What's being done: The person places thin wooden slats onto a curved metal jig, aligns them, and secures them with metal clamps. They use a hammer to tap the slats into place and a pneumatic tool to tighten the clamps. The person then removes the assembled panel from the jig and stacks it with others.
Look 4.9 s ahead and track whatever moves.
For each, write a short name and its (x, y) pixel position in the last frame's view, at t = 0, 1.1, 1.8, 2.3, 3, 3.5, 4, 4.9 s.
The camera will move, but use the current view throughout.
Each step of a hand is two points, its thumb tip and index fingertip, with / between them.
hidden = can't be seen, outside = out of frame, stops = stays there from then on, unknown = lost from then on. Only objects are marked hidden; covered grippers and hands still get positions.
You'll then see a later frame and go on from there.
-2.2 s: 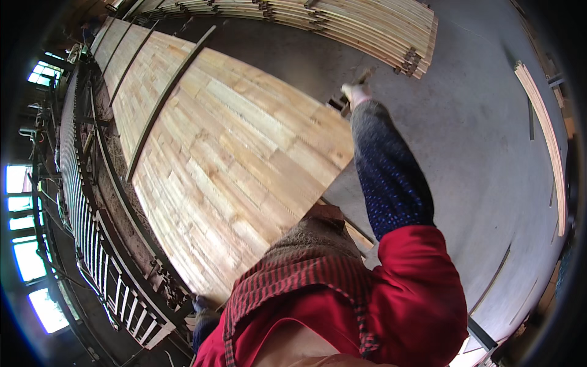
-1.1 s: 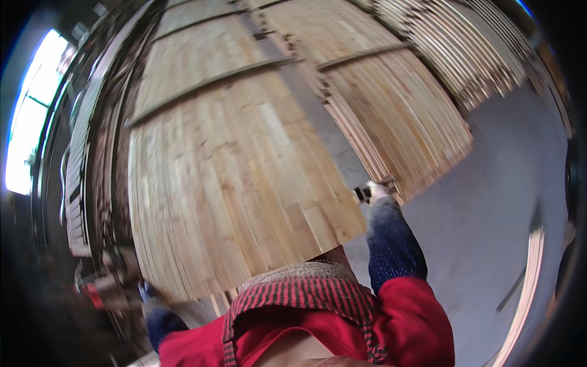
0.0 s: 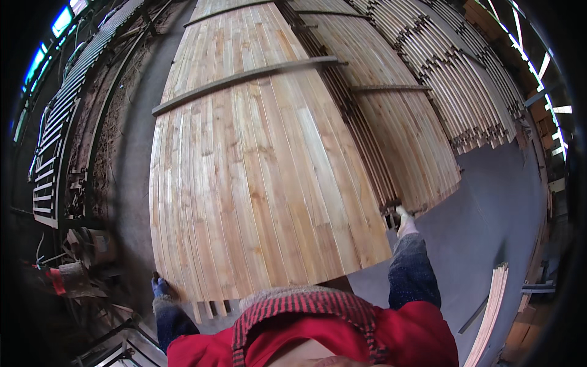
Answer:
clamped wooden slat panel: (252, 142) (264, 146) (285, 143) (319, 150) (372, 156) stops
left hand: (160, 276)/(157, 271) (142, 283)/(141, 279) (170, 294)/(167, 289) (192, 297)/(189, 291) (342, 289)/(337, 282) (358, 322)/(354, 315) (374, 346)/(366, 341) outside
right hand: (397, 205)/(401, 211) (400, 219)/(403, 227) (420, 220)/(420, 223) (431, 209)/(429, 212) (428, 260)/(426, 261) (437, 263)/(436, 262) (433, 243)/(431, 244) (393, 290)/(391, 288)

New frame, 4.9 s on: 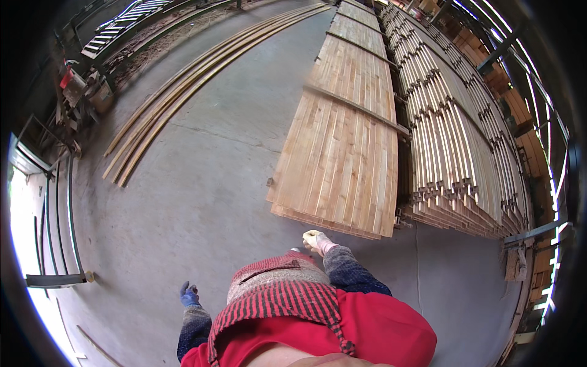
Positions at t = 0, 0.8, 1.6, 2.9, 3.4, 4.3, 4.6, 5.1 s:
clamped wooden slat panel: (347, 124) (347, 124) (350, 166) (319, 147) (341, 113) stops
left hand: (191, 286)/(187, 280) (168, 252)/(171, 247) (243, 195)/(240, 196) (264, 198)/(255, 192) (181, 232)/(183, 229) (119, 190)/(122, 186) (131, 158)/(134, 153) (178, 178)/(183, 175)
right hand: (305, 237)/(305, 238) (233, 199)/(233, 200) (359, 236)/(350, 241) (333, 232)/(333, 236) (276, 234)/(276, 237) (223, 169)/(225, 173) (238, 203)/(238, 211) (293, 221)/(287, 224)

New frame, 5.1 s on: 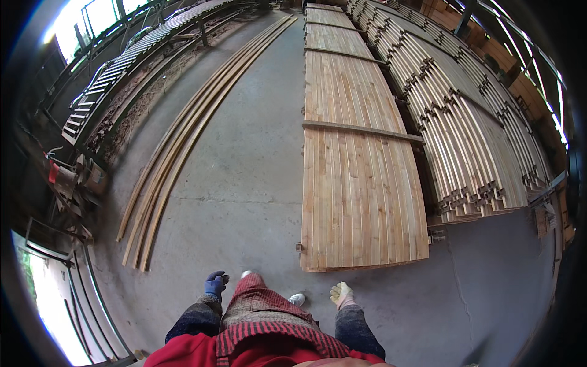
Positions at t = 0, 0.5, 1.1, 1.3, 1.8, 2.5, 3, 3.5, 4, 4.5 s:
clamped wooden slat panel: (356, 151) (356, 151) (357, 227) (357, 226) (358, 217) (376, 110) stops
left hand: (219, 277)/(222, 272) (278, 255)/(279, 253) (275, 255)/(277, 259) (268, 251)/(268, 253) (283, 265)/(280, 266) (219, 297)/(221, 292) (182, 292)/(183, 288) (153, 247)/(154, 244) (123, 170)/(125, 168) (139, 125)/(141, 123)
right hand: (341, 281)/(336, 284) (364, 274)/(358, 277) (408, 258)/(401, 265) (404, 261)/(402, 262) (411, 261)/(405, 269) (325, 264)/(326, 267) (296, 234)/(297, 237) (212, 157)/(215, 161) (219, 152)/(219, 156) (208, 101)/(208, 104)

